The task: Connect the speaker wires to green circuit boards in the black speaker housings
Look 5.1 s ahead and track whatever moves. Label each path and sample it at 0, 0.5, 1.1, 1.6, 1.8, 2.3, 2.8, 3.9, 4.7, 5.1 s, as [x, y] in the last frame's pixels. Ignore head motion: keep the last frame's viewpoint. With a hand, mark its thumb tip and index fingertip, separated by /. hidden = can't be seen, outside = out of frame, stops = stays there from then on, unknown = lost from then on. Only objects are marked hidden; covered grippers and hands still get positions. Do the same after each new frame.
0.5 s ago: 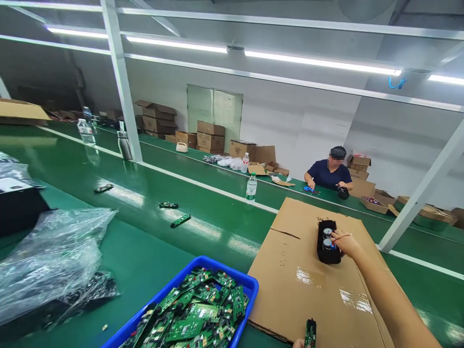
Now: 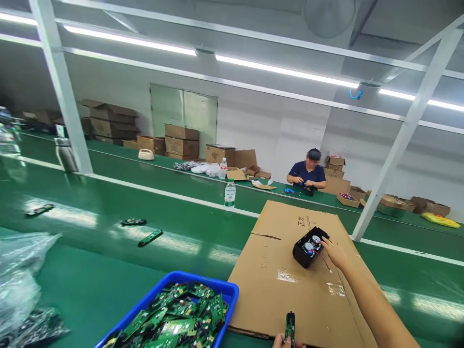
black speaker housing with two drivers: [310, 247] [320, 268] outside outside stops
green circuit board: hidden [284, 330] outside outside outside outside outside outside outside outside
right hand: [325, 253]/[320, 244] [321, 278]/[324, 277] outside outside outside outside outside outside outside outside

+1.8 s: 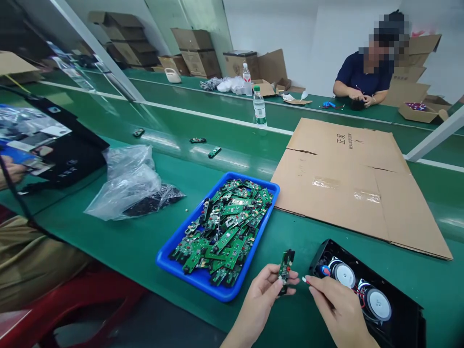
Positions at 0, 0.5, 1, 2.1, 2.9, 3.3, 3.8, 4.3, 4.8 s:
green circuit board: [286, 271] [296, 277] [310, 285] [310, 289] [310, 292] [312, 294] [296, 292] [312, 310] [330, 294]
left hand: [284, 278]/[286, 274] [303, 292]/[303, 268] [316, 298]/[317, 275] [317, 300]/[318, 277] [315, 300]/[316, 278] [312, 296]/[323, 277] [306, 296]/[304, 280] [323, 312]/[316, 303] [341, 299]/[336, 294]
right hand: [313, 289]/[303, 285] [341, 267]/[334, 259] [322, 276]/[314, 281] [321, 277]/[319, 295] [319, 281]/[315, 300] [321, 283]/[317, 305] [331, 287]/[322, 285] [378, 302]/[364, 298] [354, 299]/[347, 299]

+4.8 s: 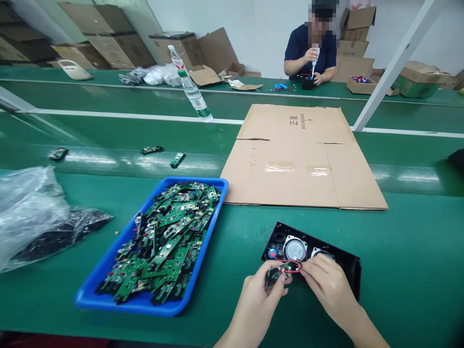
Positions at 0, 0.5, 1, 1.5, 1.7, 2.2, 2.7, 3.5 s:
green circuit board: [281, 272] [287, 273] [288, 269] [284, 273] [281, 271] [291, 265] [292, 265] [297, 271]
left hand: [289, 273]/[289, 270] [292, 271]/[297, 271] [293, 266]/[301, 268] [289, 270]/[296, 267] [287, 269]/[293, 268] [295, 265]/[295, 270] [297, 263]/[299, 267] [298, 271]/[307, 277]
right hand: [303, 268]/[298, 271] [301, 268]/[300, 280] [302, 264]/[295, 262] [304, 262]/[301, 247] [315, 257]/[309, 259] [309, 269]/[303, 274] [308, 273]/[301, 274] [307, 268]/[299, 262]

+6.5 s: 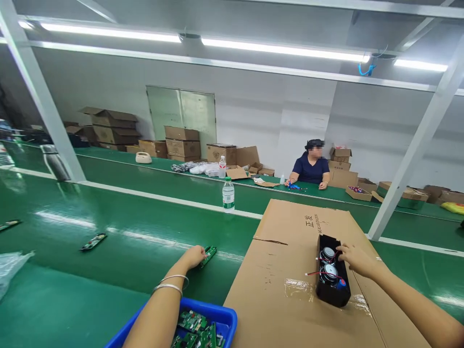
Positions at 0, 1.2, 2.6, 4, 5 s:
black speaker housing with two drivers: [332, 271] hidden outside stops

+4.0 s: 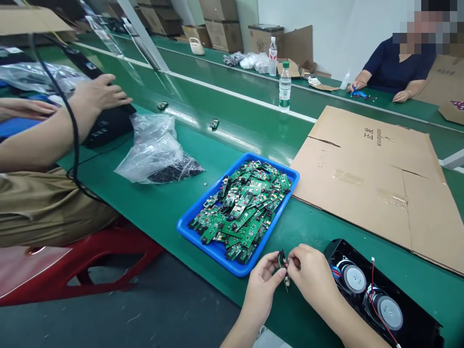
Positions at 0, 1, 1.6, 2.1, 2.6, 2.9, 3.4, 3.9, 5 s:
green circuit board: [284, 269] [344, 313] [349, 287] [352, 290] [353, 293] [348, 284] [356, 281] [356, 288] [354, 295]
left hand: [286, 266]/[281, 254] [350, 316]/[338, 293] [352, 294]/[348, 276] [354, 297]/[361, 284] [350, 298]/[362, 287] [348, 290]/[349, 276] [357, 288]/[351, 276] [355, 295]/[353, 288] [354, 298]/[362, 296]
right hand: [295, 257]/[290, 265] [395, 321]/[365, 311] [369, 300]/[356, 298] [366, 298]/[357, 302] [366, 297]/[359, 304] [358, 288]/[351, 273] [374, 305]/[366, 301] [369, 296]/[364, 302] [365, 299]/[355, 285]

